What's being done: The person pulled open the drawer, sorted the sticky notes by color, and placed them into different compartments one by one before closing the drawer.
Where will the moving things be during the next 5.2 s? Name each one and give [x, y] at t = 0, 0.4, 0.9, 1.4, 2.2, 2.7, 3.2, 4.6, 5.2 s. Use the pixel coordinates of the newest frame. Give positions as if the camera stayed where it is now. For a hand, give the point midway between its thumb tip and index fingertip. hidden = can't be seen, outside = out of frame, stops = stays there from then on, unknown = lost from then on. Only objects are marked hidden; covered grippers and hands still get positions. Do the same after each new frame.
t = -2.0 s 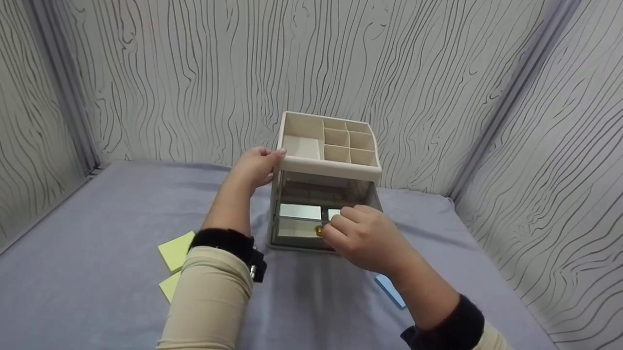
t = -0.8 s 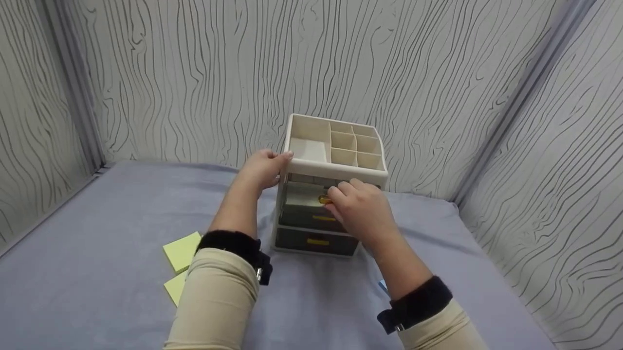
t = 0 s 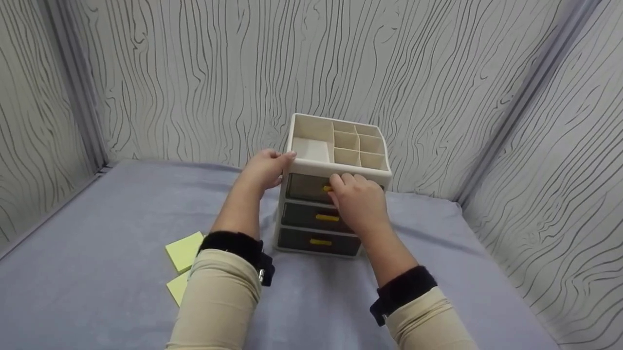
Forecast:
translucent drawer with gold handle: [324, 217] [324, 217] [326, 216] [326, 217] [327, 231] [327, 241] [326, 248] [328, 254] [328, 254]
right hand: [341, 196] [343, 197] [341, 227] [342, 227] [345, 246] [346, 261] [347, 274] [408, 242] [412, 290]

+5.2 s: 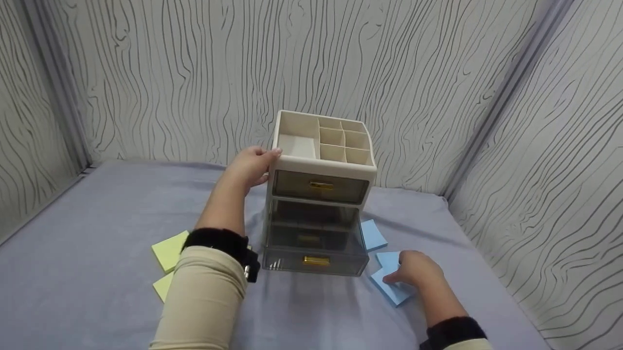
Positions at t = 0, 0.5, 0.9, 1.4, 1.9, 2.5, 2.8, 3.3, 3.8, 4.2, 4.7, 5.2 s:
blue sticky note pad: [393, 286] [394, 286] [393, 286] [390, 255] [384, 218] [334, 217] [330, 236] [334, 240] [333, 241] [330, 242] [330, 243] [336, 244]
right hand: [399, 282] [399, 282] [400, 277] [398, 252] [394, 220] [345, 215] [335, 231] [339, 240] [340, 241] [339, 245] [337, 244] [372, 210]

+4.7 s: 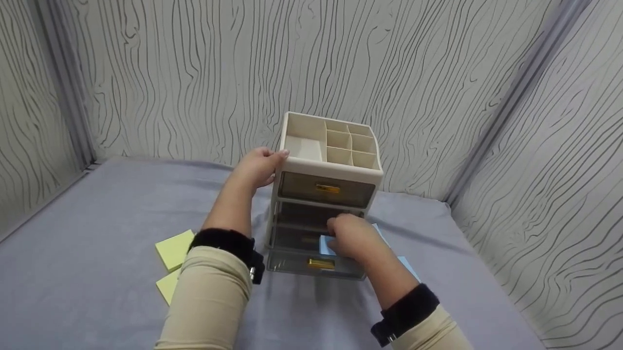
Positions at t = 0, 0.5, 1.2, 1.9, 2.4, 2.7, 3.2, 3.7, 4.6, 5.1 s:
blue sticky note pad: [408, 267] [408, 267] [408, 267] [393, 271] [397, 271] [399, 269] [404, 247] [383, 226] [346, 241] [342, 242]
right hand: [341, 248] [377, 214] [406, 256] [396, 265] [410, 263] [413, 260] [412, 233] [392, 207] [341, 231] [337, 238]

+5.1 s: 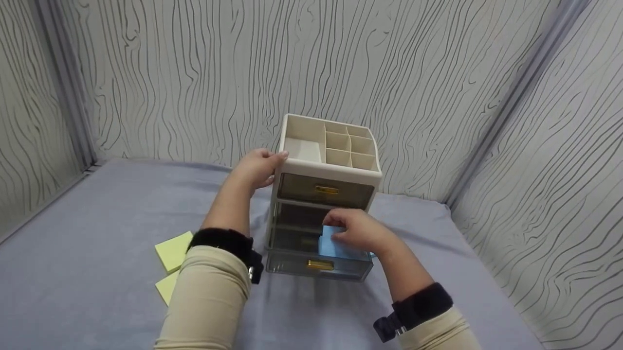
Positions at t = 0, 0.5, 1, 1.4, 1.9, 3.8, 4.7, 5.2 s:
right hand: [336, 239] [336, 251] [335, 253] [335, 251] [355, 226] unknown

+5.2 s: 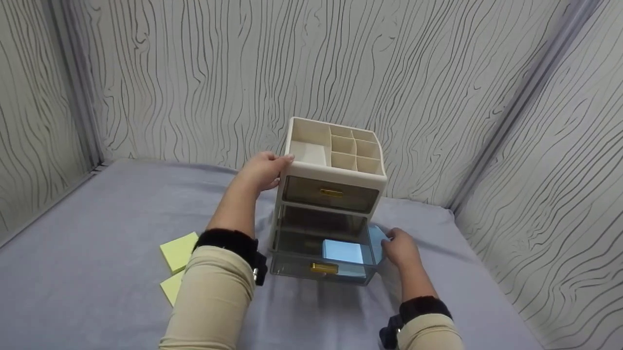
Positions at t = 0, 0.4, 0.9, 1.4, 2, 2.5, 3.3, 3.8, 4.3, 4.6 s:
blue sticky note pad: [378, 242] [389, 236] [394, 226] [364, 219] [308, 235] [300, 240] [293, 245] stops
right hand: [393, 246] [412, 237] [412, 222] [379, 214] [327, 231] [313, 241] [306, 251] [308, 247] [358, 180] [387, 170]

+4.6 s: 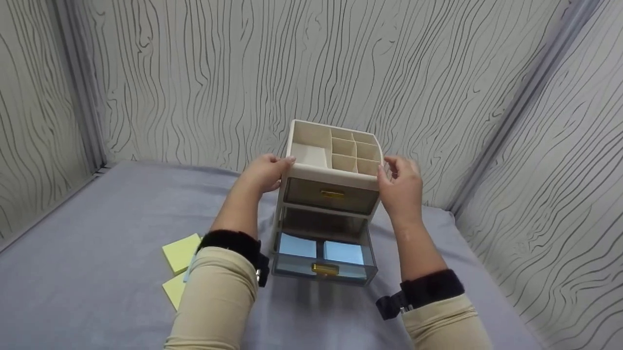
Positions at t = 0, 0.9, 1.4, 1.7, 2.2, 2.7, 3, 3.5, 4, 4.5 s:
blue sticky note pad: hidden hidden hidden [219, 268] [219, 268] [216, 271] [216, 271] [216, 266] [223, 255] [251, 213]
left hand: [297, 171] [298, 170] [293, 184] [273, 202] [242, 254] [231, 271] [228, 271] [229, 255] [233, 243] [253, 204]
right hand: [388, 172] [384, 186] stops

